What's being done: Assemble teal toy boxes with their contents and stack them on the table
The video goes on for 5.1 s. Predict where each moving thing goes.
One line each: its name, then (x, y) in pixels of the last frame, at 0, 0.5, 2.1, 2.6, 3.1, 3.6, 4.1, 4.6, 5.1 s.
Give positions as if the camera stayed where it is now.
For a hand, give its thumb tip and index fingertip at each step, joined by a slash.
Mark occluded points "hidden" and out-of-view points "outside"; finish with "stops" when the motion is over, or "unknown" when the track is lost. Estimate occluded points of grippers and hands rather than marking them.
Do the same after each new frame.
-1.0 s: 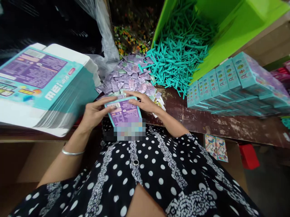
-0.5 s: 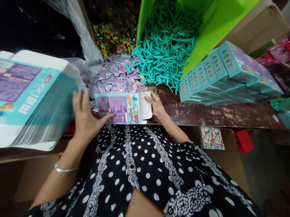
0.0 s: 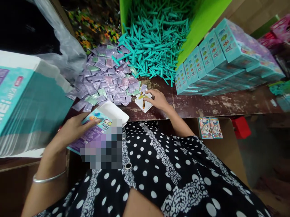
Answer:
teal and purple toy box: (105, 119) (96, 131) (95, 130) (95, 130) (96, 130) (96, 129) (98, 126) (103, 125) (103, 125)
white dragonfly sticker card: (144, 104) (144, 104) (144, 104) (143, 110) (150, 103) (152, 105) (128, 100) hidden hidden
right hand: (142, 98)/(144, 94) (144, 101)/(145, 92) (153, 163)/(147, 151) (144, 121)/(142, 119) (155, 106)/(153, 104) (150, 110)/(156, 110) (139, 97)/(138, 91) (142, 89)/(144, 83) (144, 76)/(141, 75)

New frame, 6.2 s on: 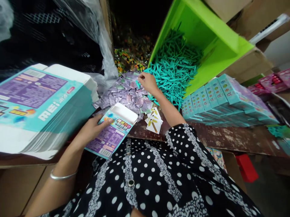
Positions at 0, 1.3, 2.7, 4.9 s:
teal and purple toy box: (111, 133) (114, 135) (121, 123) (125, 135)
left hand: (115, 120)/(111, 121) (115, 120)/(115, 121) (118, 115)/(115, 114) (118, 117)/(109, 117)

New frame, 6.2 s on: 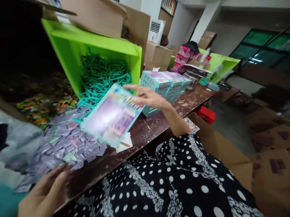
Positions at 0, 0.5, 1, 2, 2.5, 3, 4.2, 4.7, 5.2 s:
teal and purple toy box: (113, 115) (147, 93) (171, 78) stops
teal and purple toy box: hidden hidden outside outside (58, 208) (90, 172) (96, 179) (93, 180) (61, 169)

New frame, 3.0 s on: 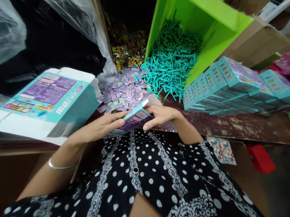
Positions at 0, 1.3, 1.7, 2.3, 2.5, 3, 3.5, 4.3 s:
teal and purple toy box: (131, 119) (129, 125) (127, 124) (117, 104) (124, 101) (112, 134) (111, 134) (116, 130)
white dragonfly sticker card: (155, 117) (155, 117) (155, 117) (155, 117) (155, 117) (155, 117) (155, 121) (142, 110)
right hand: (143, 134)/(139, 128) (128, 106)/(134, 105) (125, 103)/(124, 107) (134, 118)/(131, 99) (149, 108)/(146, 99) (146, 114)/(149, 111) (150, 133)/(149, 120) (145, 102)/(148, 110)

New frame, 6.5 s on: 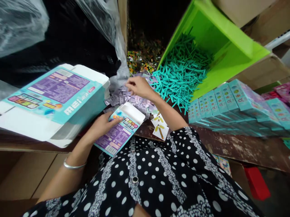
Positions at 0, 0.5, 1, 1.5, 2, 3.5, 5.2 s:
teal and purple toy box: (119, 131) (120, 134) (119, 134) (117, 132) (122, 123) (135, 126) (140, 135)
black plastic grid plate: hidden hidden (147, 46) (150, 54) (137, 100) hidden hidden
packet of colorful beads: hidden hidden hidden hidden (137, 87) (145, 108) hidden
left hand: (124, 118)/(119, 118) (124, 119)/(120, 120) (124, 119)/(121, 120) (124, 119)/(120, 120) (127, 108)/(121, 111) (135, 114)/(131, 114) (139, 117)/(131, 113)
right hand: (125, 85)/(123, 89) (98, 51)/(94, 51) (140, 56)/(143, 52) (153, 61)/(151, 60) (139, 85)/(139, 89) (140, 102)/(139, 104) (147, 120)/(147, 116)

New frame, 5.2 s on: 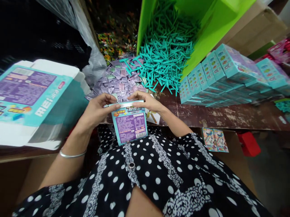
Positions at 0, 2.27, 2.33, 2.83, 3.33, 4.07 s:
teal and purple toy box: (130, 124) (263, 67) stops
teal and purple toy box: (27, 96) hidden hidden (104, 136) (114, 123) (120, 115)
right hand: (130, 106)/(132, 103) (202, 72)/(190, 74) (165, 78)/(162, 79) (123, 124)/(131, 120) (121, 126)/(121, 121) (123, 91)/(126, 98)

